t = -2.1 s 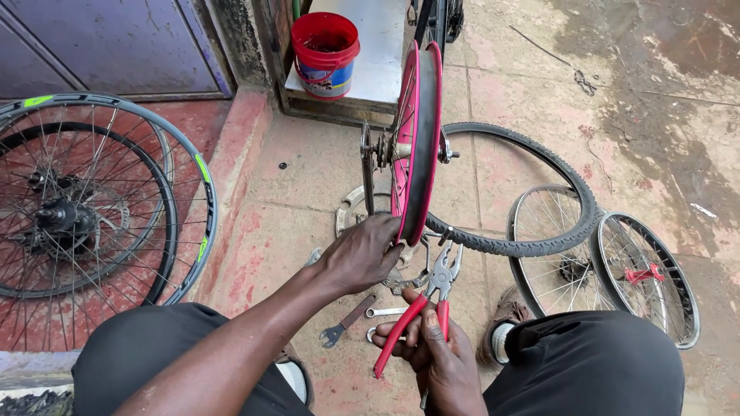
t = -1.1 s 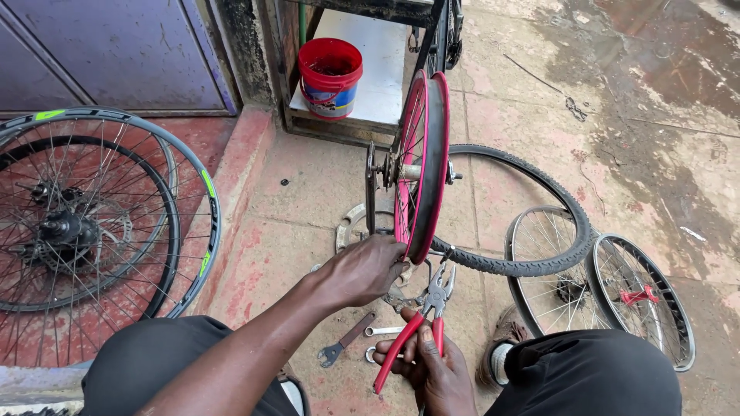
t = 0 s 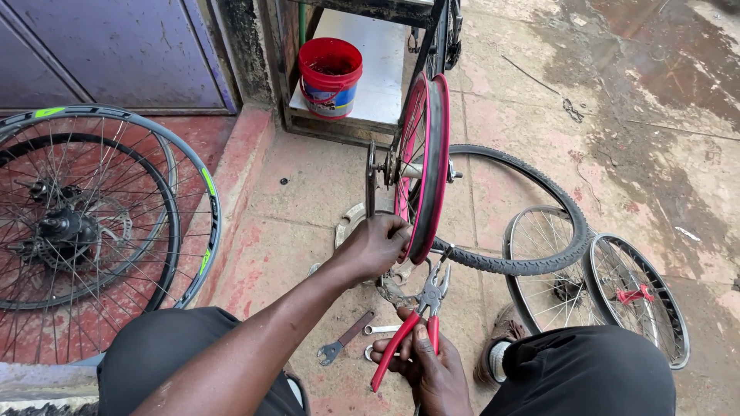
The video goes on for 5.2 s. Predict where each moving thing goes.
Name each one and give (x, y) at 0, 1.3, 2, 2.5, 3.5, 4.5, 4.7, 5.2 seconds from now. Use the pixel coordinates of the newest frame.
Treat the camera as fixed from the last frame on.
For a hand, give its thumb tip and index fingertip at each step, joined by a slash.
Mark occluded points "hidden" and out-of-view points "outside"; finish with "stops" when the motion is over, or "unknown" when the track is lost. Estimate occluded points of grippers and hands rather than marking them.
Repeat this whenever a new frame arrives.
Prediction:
left hand: (411, 229)/(406, 248) (412, 224)/(405, 227) (407, 199)/(392, 218) (403, 201)/(412, 219) (389, 182)/(399, 196) (390, 183)/(398, 197) (390, 187)/(389, 204) (402, 188)/(414, 192)

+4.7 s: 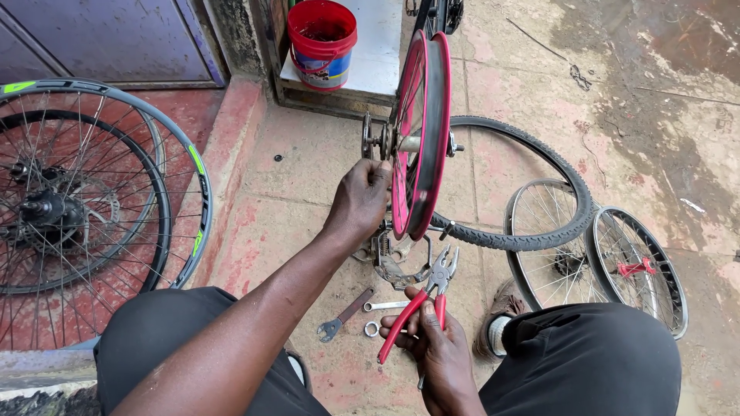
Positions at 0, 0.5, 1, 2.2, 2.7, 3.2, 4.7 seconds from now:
left hand: (387, 162)/(387, 180) (401, 163)/(413, 167) (399, 158)/(416, 147) (390, 168)/(408, 184) (384, 159)/(406, 183) (383, 159)/(400, 172) (405, 189)/(394, 201)

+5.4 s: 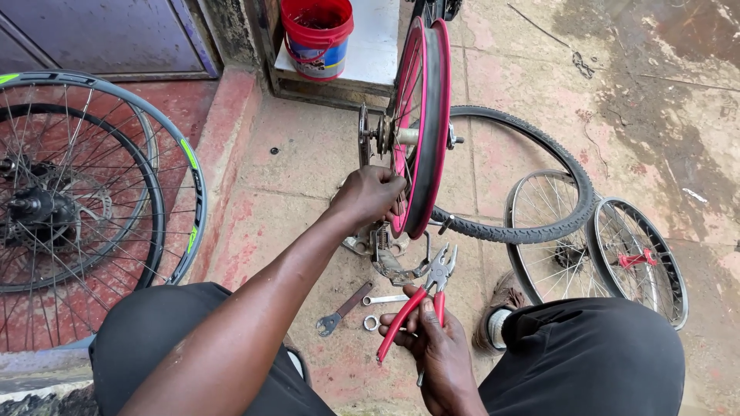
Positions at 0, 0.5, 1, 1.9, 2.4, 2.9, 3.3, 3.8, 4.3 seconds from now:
red-handled pliers: (434, 287) (431, 286) (428, 288) (400, 261) (402, 267) (403, 269) (404, 271) (408, 272) (417, 274)
left hand: (404, 181)/(402, 200) (410, 176)/(385, 216) (408, 165)/(413, 197) (416, 155)/(444, 169) (404, 150)/(447, 207) (389, 151)/(447, 209) (391, 150)/(445, 210) (392, 150)/(442, 209) (390, 149)/(438, 211)
right hand: (426, 299)/(405, 289) (423, 300)/(403, 289) (416, 308)/(399, 292) (403, 281)/(360, 261) (413, 281)/(359, 270) (417, 277)/(361, 273) (416, 288)/(364, 282) (424, 278)/(367, 279) (434, 274)/(382, 283)

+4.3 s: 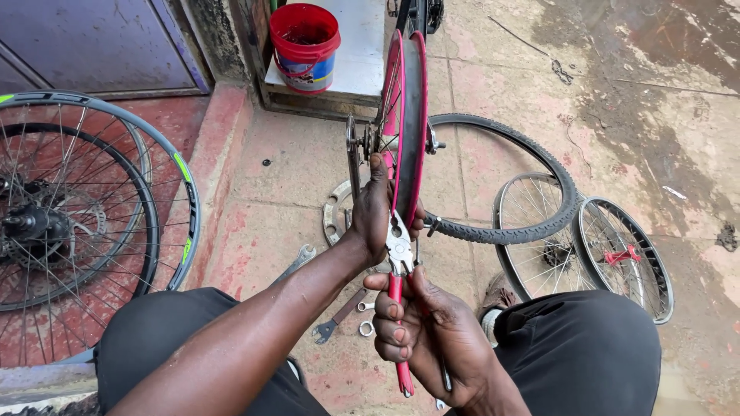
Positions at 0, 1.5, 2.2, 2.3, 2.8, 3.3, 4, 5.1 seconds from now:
red-handled pliers: (400, 272) (386, 267) (392, 269) (390, 271) (395, 271) (391, 270) (407, 270) (396, 266)
left hand: (372, 156)/(420, 212) (369, 159)/(423, 216) (364, 160)/(421, 216) (367, 160)/(420, 217) (370, 161)/(420, 216) (372, 164)/(421, 222) (384, 159)/(418, 210) (375, 148)/(384, 159)
right hand: (416, 270)/(368, 281) (396, 299)/(354, 280) (409, 277)/(356, 275) (408, 275)/(357, 275) (410, 276)/(363, 279) (401, 279)/(354, 279) (417, 271)/(382, 292) (407, 273)/(359, 275)

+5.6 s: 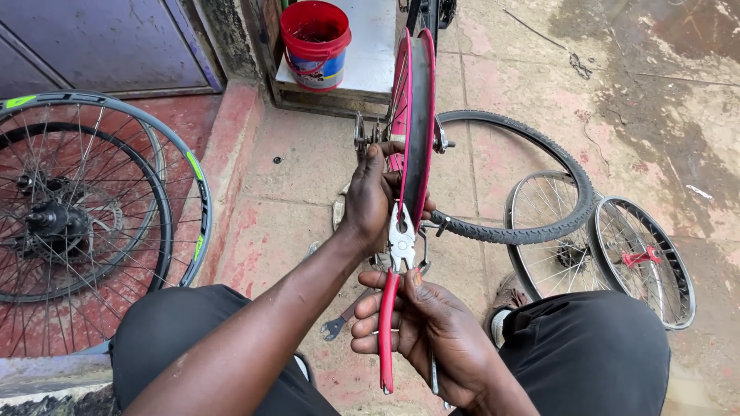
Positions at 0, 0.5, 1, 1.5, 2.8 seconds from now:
red-handled pliers: (399, 267) (404, 273) (412, 273) (390, 281) (392, 272)
right hand: (406, 276)/(360, 282) (412, 271)/(373, 291) (421, 271)/(387, 294) (403, 298)/(363, 282) (404, 285)/(360, 275)

